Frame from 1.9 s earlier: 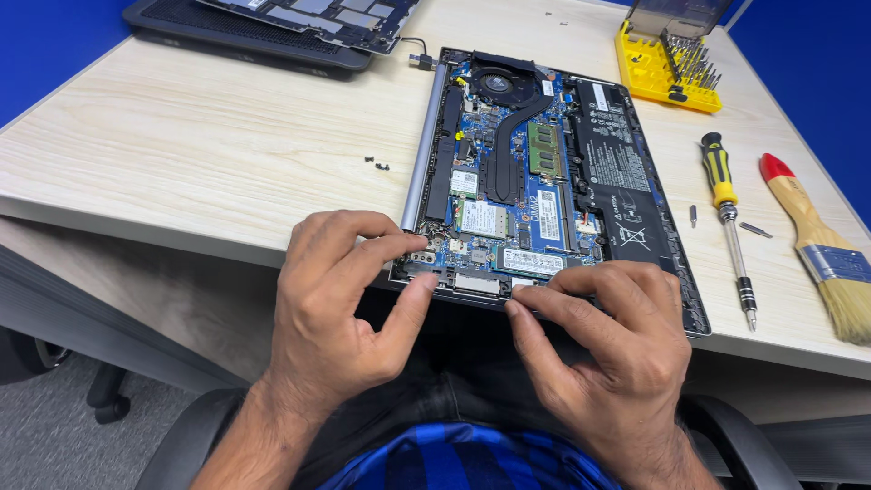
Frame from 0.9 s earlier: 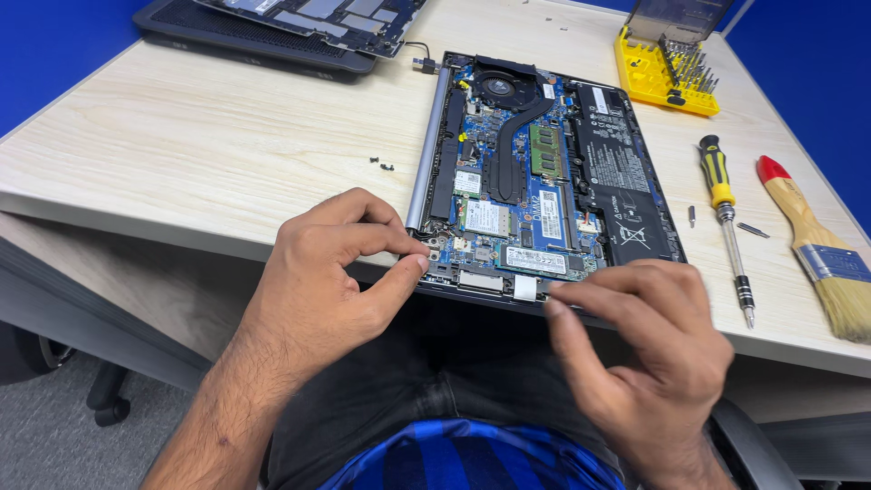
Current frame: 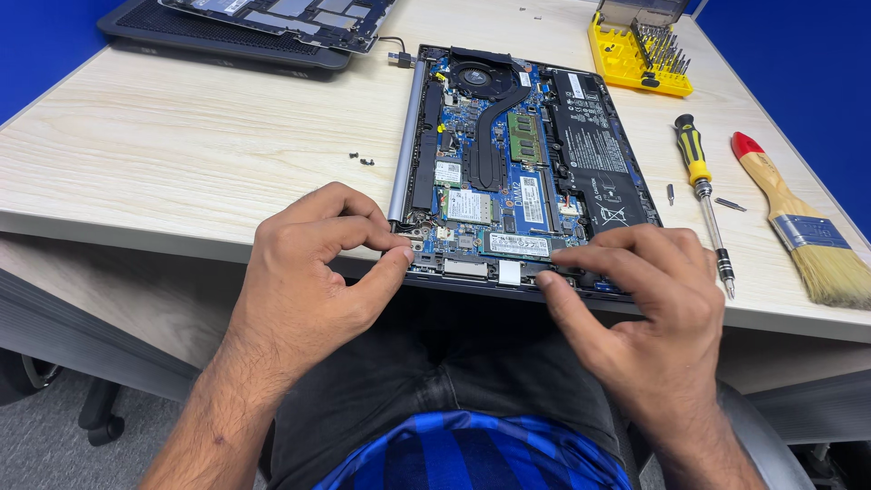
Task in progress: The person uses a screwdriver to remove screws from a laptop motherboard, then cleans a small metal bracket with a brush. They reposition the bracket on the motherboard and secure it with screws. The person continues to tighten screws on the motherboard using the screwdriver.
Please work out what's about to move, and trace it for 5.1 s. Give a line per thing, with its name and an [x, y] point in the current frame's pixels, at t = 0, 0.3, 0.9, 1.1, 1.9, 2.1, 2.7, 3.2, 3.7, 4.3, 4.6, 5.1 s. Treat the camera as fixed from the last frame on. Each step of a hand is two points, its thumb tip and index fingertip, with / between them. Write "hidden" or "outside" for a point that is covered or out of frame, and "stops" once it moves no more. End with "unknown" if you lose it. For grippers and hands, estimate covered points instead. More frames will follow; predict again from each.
left hand: [402, 252]/[398, 246] [402, 253]/[396, 248] [401, 255]/[398, 247] [400, 256]/[402, 243] [396, 254]/[396, 250] [390, 255]/[394, 248] [392, 255]/[399, 246] [377, 252]/[394, 237] [361, 256]/[380, 235] [373, 264]/[391, 248] stops
right hand: [551, 281]/[564, 258] [526, 286]/[532, 264] [531, 289]/[548, 270] [624, 264]/[632, 253] [582, 278]/[586, 265] [584, 280]/[588, 267] [544, 274]/[547, 255] [507, 277]/[509, 258] [509, 276]/[513, 263] [503, 283]/[506, 264] [497, 287]/[495, 266] [487, 285]/[474, 260]

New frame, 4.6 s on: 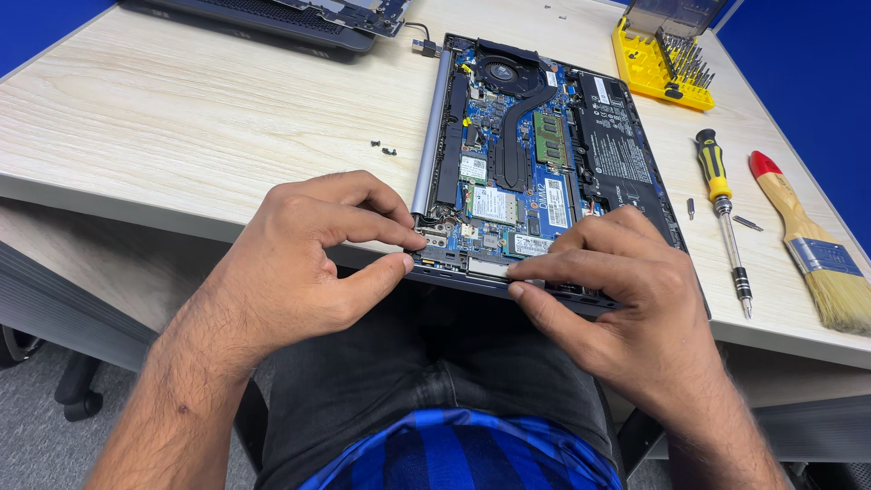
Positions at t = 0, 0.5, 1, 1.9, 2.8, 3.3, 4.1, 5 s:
yellow and black screwdriver: [723, 207] [723, 207] [723, 207] [722, 209] hidden hidden hidden [480, 56]
small dark metal bracket: [479, 259] [472, 256] [495, 270] stops
tiny black screw: [374, 143] [374, 143] [374, 143] [373, 156] [516, 141] [521, 117] [463, 118] hidden
left hand: [402, 264]/[420, 242] [401, 260]/[415, 239] [350, 157]/[360, 149] [364, 150]/[358, 160] [462, 128]/[474, 129] [507, 133]/[514, 127] [444, 114]/[455, 115] [421, 195]/[427, 176]
right hand: [522, 293]/[522, 271] [511, 290]/[501, 264] [698, 211]/[733, 208] [703, 233]/[725, 243] [826, 207]/[777, 185] [842, 201]/[797, 169] [727, 98]/[701, 94] [441, 89]/[449, 103]

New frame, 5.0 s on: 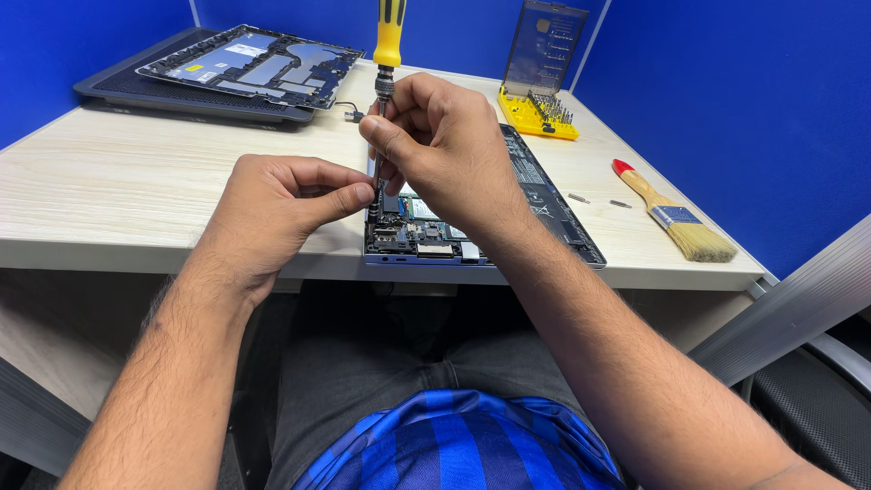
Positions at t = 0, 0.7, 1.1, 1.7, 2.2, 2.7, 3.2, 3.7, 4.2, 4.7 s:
yellow and black screwdriver: [384, 84] [384, 93] [386, 93] [378, 96] [388, 94] [366, 91] [384, 99] [377, 97] [384, 97] [384, 99]
left hand: [369, 196]/[371, 186] [371, 205]/[374, 190] [376, 207]/[382, 200] [383, 208]/[394, 196] [379, 205]/[388, 190] [380, 208]/[390, 201] [381, 215]/[387, 193] [381, 217]/[386, 201] [384, 215]/[394, 203] [380, 210]/[396, 202]
right hand: [369, 120]/[376, 130] [366, 132]/[384, 140] [371, 129]/[355, 110] [350, 126]/[358, 104] [372, 131]/[378, 138] [344, 133]/[355, 118] [363, 62]/[383, 51] [373, 42]/[360, 29] [381, 41]/[355, 27] [366, 54]/[366, 43]

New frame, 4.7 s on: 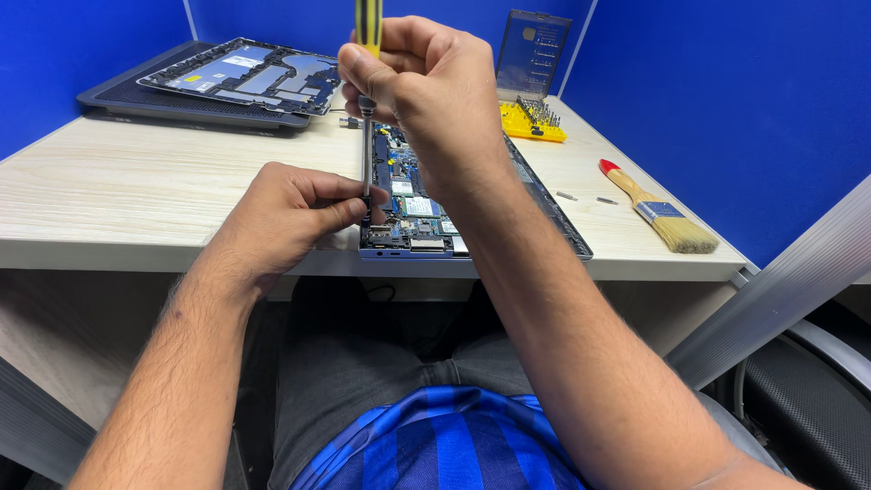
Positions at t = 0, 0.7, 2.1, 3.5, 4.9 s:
yellow and black screwdriver: [367, 98] [469, 82] [468, 89] [434, 87] [424, 95]
tiny black screw: hidden [327, 186] [348, 141] hidden hidden
left hand: [366, 206]/[382, 198] [318, 185]/[319, 179] [340, 140]/[347, 146] [408, 194]/[411, 186] [408, 206]/[411, 193]
right hand: [347, 54]/[349, 44] [484, 39]/[482, 40] [496, 65]/[493, 60] [425, 33]/[427, 40] [394, 70]/[406, 78]

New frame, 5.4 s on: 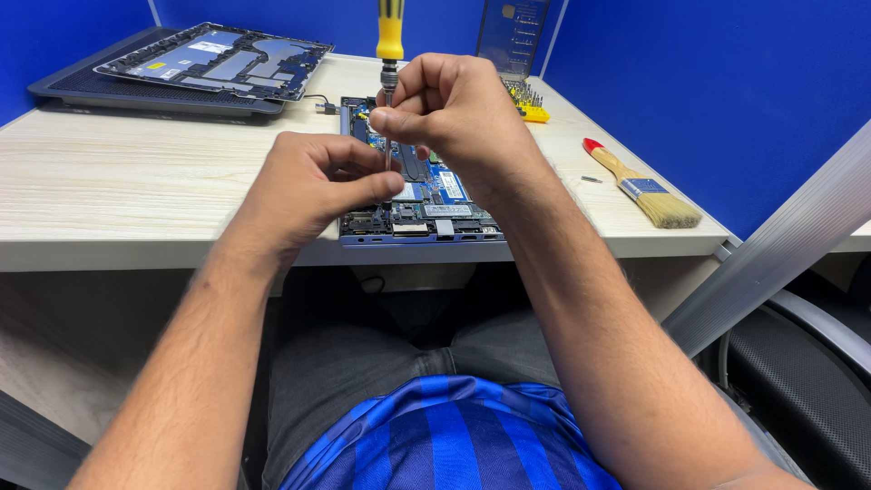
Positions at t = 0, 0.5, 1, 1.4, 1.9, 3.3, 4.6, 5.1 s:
yellow and black screwdriver: [389, 75] [372, 74] [403, 81] [393, 79] [377, 80] [451, 44] [441, 94] [450, 92]
tiny black screw: hidden hidden hidden hidden hidden [312, 172] [284, 102] [285, 91]
left hand: [395, 187]/[393, 170] [385, 181]/[400, 172] [388, 188]/[408, 175] [396, 189]/[400, 178] [385, 186]/[393, 169] [286, 176]/[287, 158] [279, 108]/[277, 99] [280, 93]/[282, 82]
right hand: [375, 118]/[390, 110] [404, 17]/[387, 2] [408, 15]/outside [368, 24]/[384, 1] [343, 39]/[380, 16] outside [482, 74]/[466, 81] [496, 75]/[485, 87]

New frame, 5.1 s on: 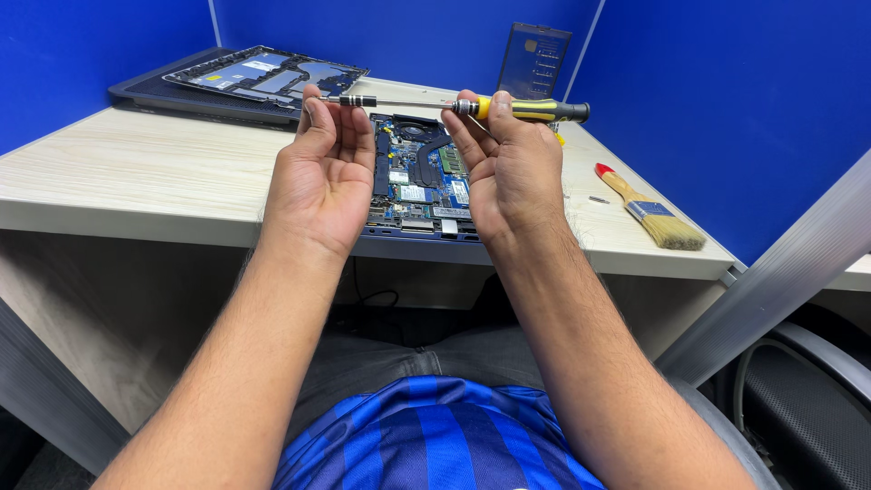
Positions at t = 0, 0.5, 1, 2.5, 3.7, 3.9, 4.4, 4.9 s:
yellow and black screwdriver: [464, 106] [480, 97] [514, 91] [471, 92] [461, 94] [463, 93] [459, 94] [471, 101]
left hand: [317, 99]/[320, 91] [331, 101]/[333, 94] [368, 109]/[371, 103] [452, 173]/[455, 165] [448, 183]/[458, 169] [457, 191]/[459, 174] [453, 188]/[464, 173] [452, 186]/[470, 175]
right hand: [505, 92]/[495, 103] [520, 75]/[509, 93] [549, 38]/[541, 51] [464, 33]/[465, 43] [441, 129]/[448, 117] [438, 130]/[461, 122] [443, 137]/[456, 126] [472, 63]/[457, 52]

